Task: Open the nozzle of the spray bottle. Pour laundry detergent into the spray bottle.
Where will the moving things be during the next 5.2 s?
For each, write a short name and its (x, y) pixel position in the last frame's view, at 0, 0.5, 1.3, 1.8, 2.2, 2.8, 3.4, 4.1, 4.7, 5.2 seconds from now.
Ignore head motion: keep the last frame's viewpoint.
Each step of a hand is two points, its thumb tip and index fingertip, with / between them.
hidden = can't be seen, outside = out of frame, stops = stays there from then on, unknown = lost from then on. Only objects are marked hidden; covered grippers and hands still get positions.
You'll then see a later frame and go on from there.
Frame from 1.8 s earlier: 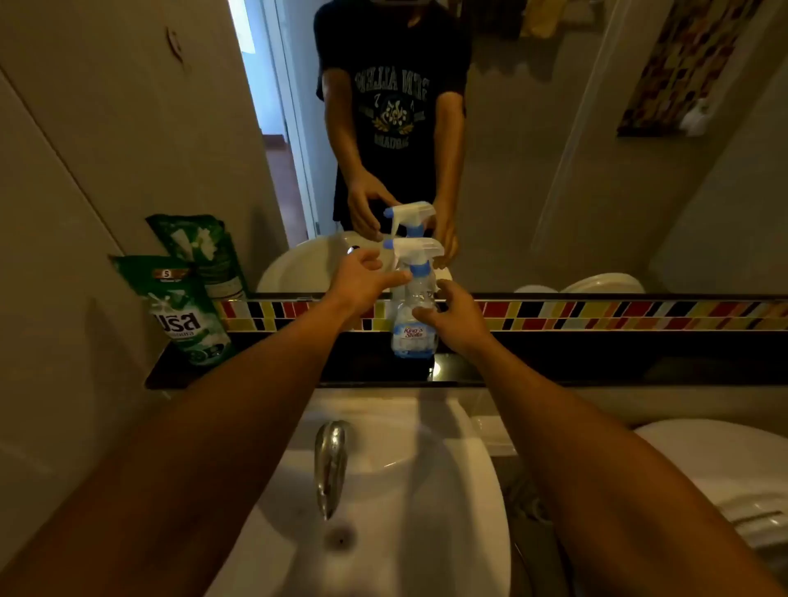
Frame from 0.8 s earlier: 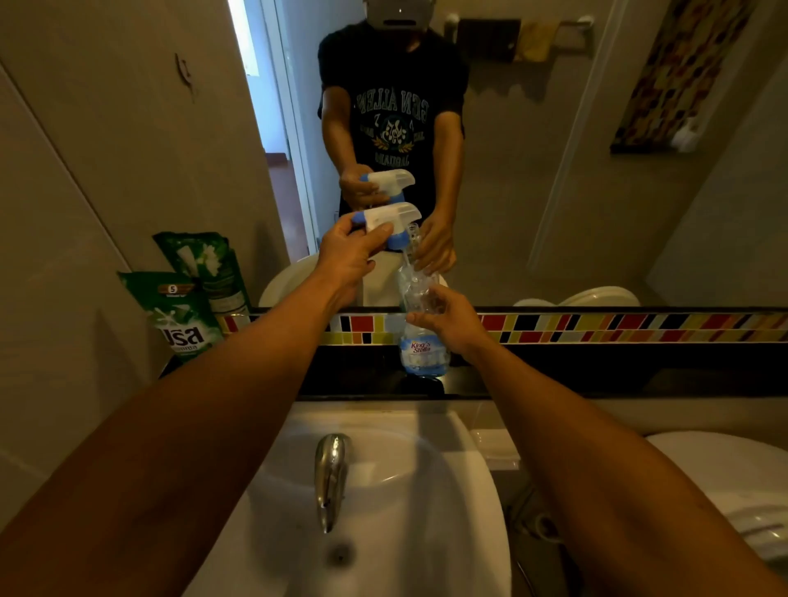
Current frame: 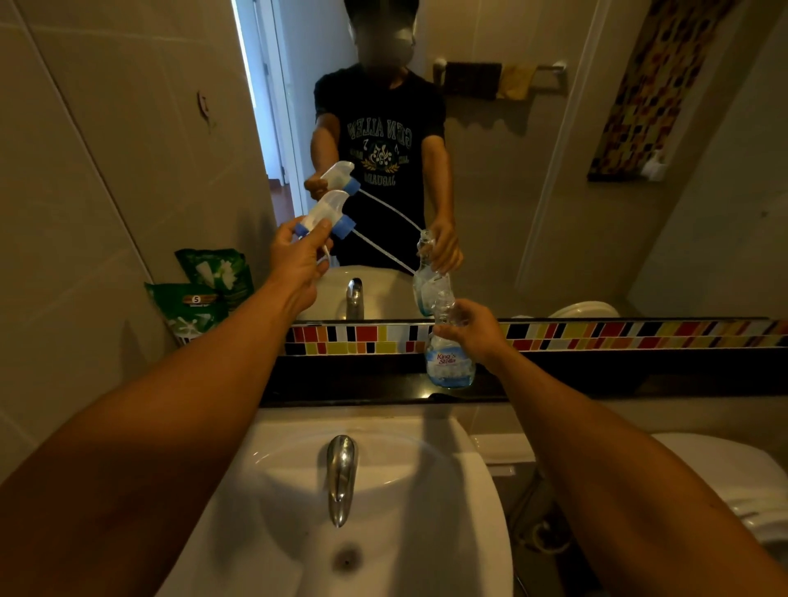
clear spray bottle with blue label: (448, 348) (455, 342) (423, 354) (391, 350) (388, 350) (386, 345) (393, 343) stops
white and blue spray nozzle: (327, 213) (305, 254) (314, 326) (330, 358) (330, 367) (330, 369) (330, 369) (330, 369) (330, 369) hidden
green laundry detergent pouch: (188, 313) (188, 313) (188, 313) (188, 313) (188, 313) (188, 313) (193, 334) (193, 328) (220, 334) (269, 316)
left hand: (327, 224)/(315, 220) (305, 263)/(305, 262) (308, 338)/(313, 329) (321, 369)/(317, 362) (321, 376)/(321, 373) (299, 369)/(287, 360) (190, 347)/(182, 327) (164, 312)/(149, 288) (188, 317)/(182, 282) (247, 272)/(244, 235)
right hand: (434, 328)/(439, 310) (440, 326)/(444, 306) (416, 334)/(422, 317) (388, 331)/(391, 312) (385, 332)/(392, 305) (392, 343)/(401, 334) (263, 343)/(265, 321) (236, 338)/(230, 337) (261, 342)/(252, 342) (270, 346)/(313, 303)

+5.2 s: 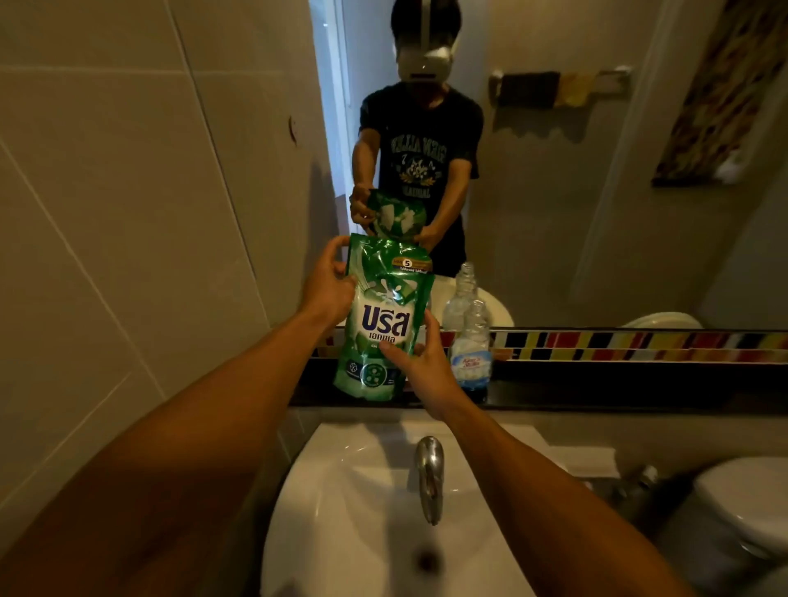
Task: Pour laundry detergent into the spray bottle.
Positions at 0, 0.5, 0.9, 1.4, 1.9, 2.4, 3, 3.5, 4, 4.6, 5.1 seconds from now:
green laundry detergent pouch: (384, 318) (430, 347) (427, 343) (421, 339) (420, 334) (418, 327) (417, 325) (417, 323) (415, 322) stops
left hand: (361, 277)/(360, 243) (411, 307)/(412, 272) (417, 304)/(418, 266) (416, 295)/(416, 258) (422, 290)/(423, 252) (424, 283)/(428, 245) (427, 278)/(431, 243) stops
right hand: (381, 345)/(413, 307) (444, 363)/(461, 331) (453, 359)/(466, 328) (448, 352)/(459, 325) (451, 347)/(461, 324) (452, 342)/(460, 319) (449, 338)/(457, 317) (451, 338)/(458, 317) (448, 337)/(457, 316) (446, 335)/(452, 316) (443, 334)/(449, 316)

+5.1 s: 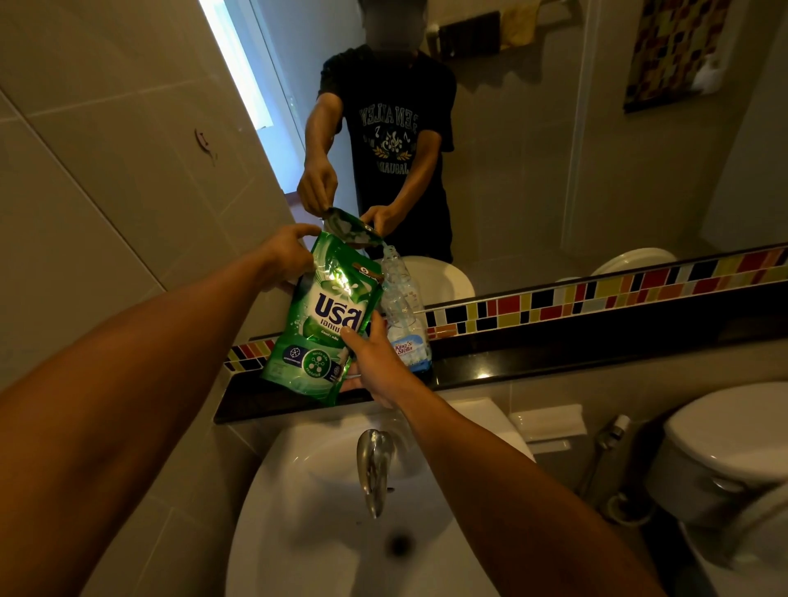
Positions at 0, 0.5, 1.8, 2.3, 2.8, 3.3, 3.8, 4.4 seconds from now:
green laundry detergent pouch: (326, 318) (326, 316) (325, 314) (325, 313) (333, 323) (352, 335) (345, 332) (258, 355)
left hand: (313, 274)/(321, 234) (311, 272)/(322, 232) (314, 269)/(325, 231) (313, 268)/(325, 229) (319, 278)/(322, 238) (319, 301)/(318, 281) (307, 314)/(304, 302) (219, 348)/(216, 337)
right hand: (340, 333)/(350, 311) (340, 330)/(350, 310) (339, 328)/(349, 309) (338, 327)/(347, 309) (346, 338)/(358, 313) (364, 346)/(380, 312) (368, 343)/(373, 310) (283, 360)/(286, 325)

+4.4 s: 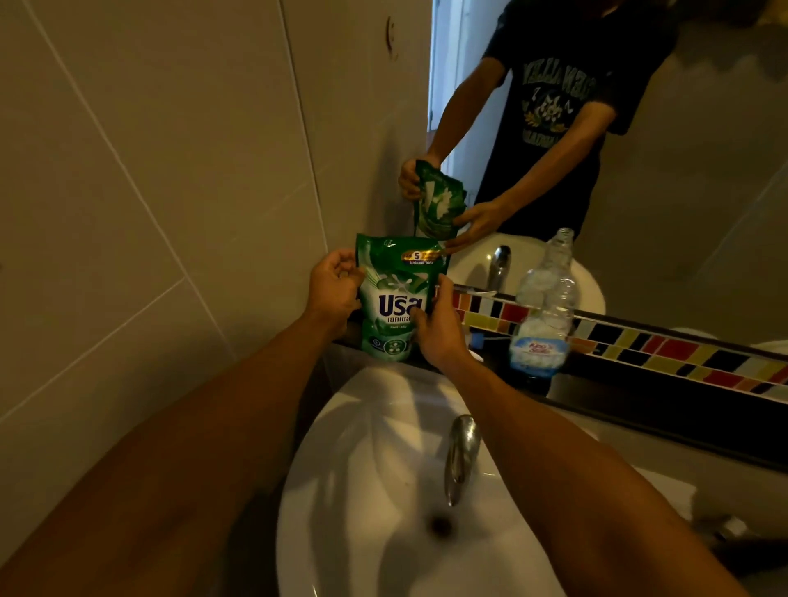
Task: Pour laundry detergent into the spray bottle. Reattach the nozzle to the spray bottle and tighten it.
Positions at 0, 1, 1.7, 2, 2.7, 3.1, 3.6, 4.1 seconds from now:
clear spray bottle with blue label: (544, 335) (544, 335) (544, 335) (544, 335) (542, 334) (542, 334) (553, 355) (594, 394)
white and blue spray nozzle: (475, 342) (475, 342) (475, 342) (475, 342) (466, 338) (466, 341) (454, 303) (427, 219)
green laundry detergent pouch: (399, 297) (345, 270) stops
left hand: (362, 272)/(366, 261) (309, 271)/(305, 256) (434, 345)/(417, 317) (466, 355)/(449, 321) (470, 345)/(458, 338) (467, 349)/(458, 347) (455, 314)/(451, 307) (434, 227)/(410, 212)
right hand: (417, 310)/(433, 275) (370, 284)/(383, 251) (478, 354)/(498, 328) (539, 363)/(562, 346) (541, 320)/(558, 297) (542, 321)/(554, 300) (554, 331)/(575, 308) (585, 353)/(609, 319)

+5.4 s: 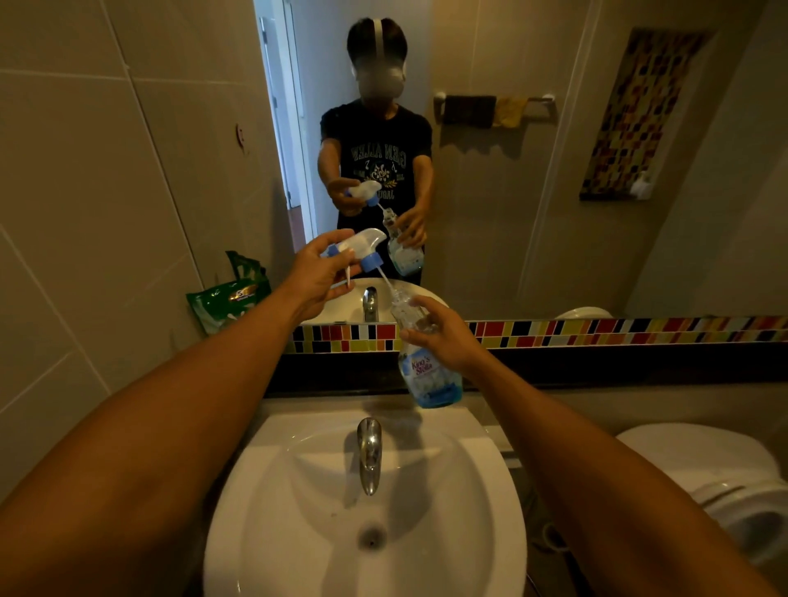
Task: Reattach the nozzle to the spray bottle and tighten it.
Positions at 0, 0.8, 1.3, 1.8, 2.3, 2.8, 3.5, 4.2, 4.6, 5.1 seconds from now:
clear spray bottle with blue label: (426, 359) (411, 357) stops
white and blue spray nozzle: (361, 247) (381, 261) (378, 261) (375, 259) (372, 258) stops
left hand: (356, 254)/(355, 235) (391, 278)/(378, 248) (386, 281)/(373, 246) (385, 276)/(369, 245) (388, 273)/(365, 245) (383, 276)/(363, 247) (379, 273)/(361, 247) (384, 271)/(362, 245) (384, 274)/(363, 246) (378, 280)/(362, 252)
right hand: (404, 331)/(410, 300) (390, 323)/(399, 292) (385, 323)/(394, 292) (385, 323)/(392, 292) (384, 321)/(390, 289) stops

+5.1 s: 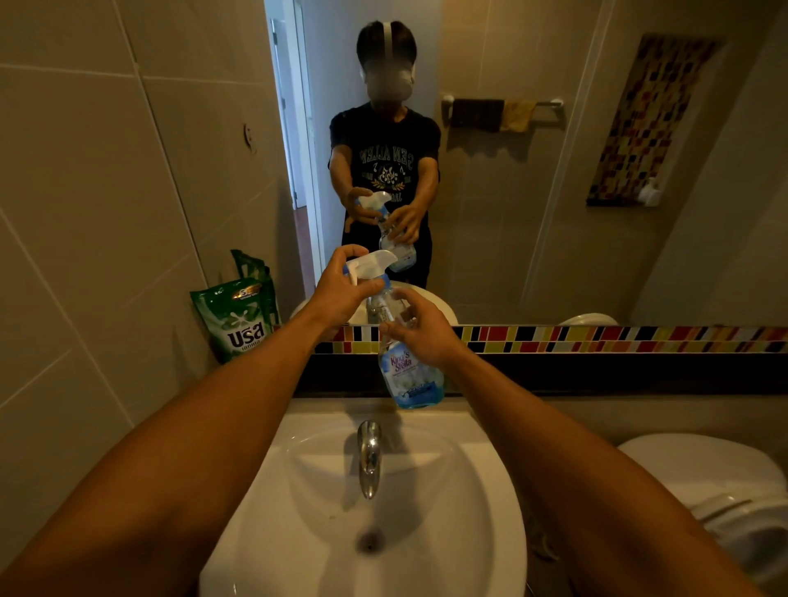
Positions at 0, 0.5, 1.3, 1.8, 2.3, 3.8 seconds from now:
clear spray bottle with blue label: (409, 358) (406, 361) (400, 358) (402, 362) (413, 350) (423, 339)
white and blue spray nozzle: (373, 265) (371, 265) (364, 264) (372, 272) (406, 278) (424, 289)
left hand: (382, 282)/(366, 253) (382, 283)/(365, 252) (383, 281)/(364, 251) (387, 288)/(373, 257) (373, 312)/(376, 308) (420, 358)/(411, 339)
right hand: (382, 325)/(388, 295) (380, 327)/(387, 297) (373, 324)/(379, 293) (376, 333)/(378, 301) (401, 327)/(403, 302) (423, 324)/(425, 303)

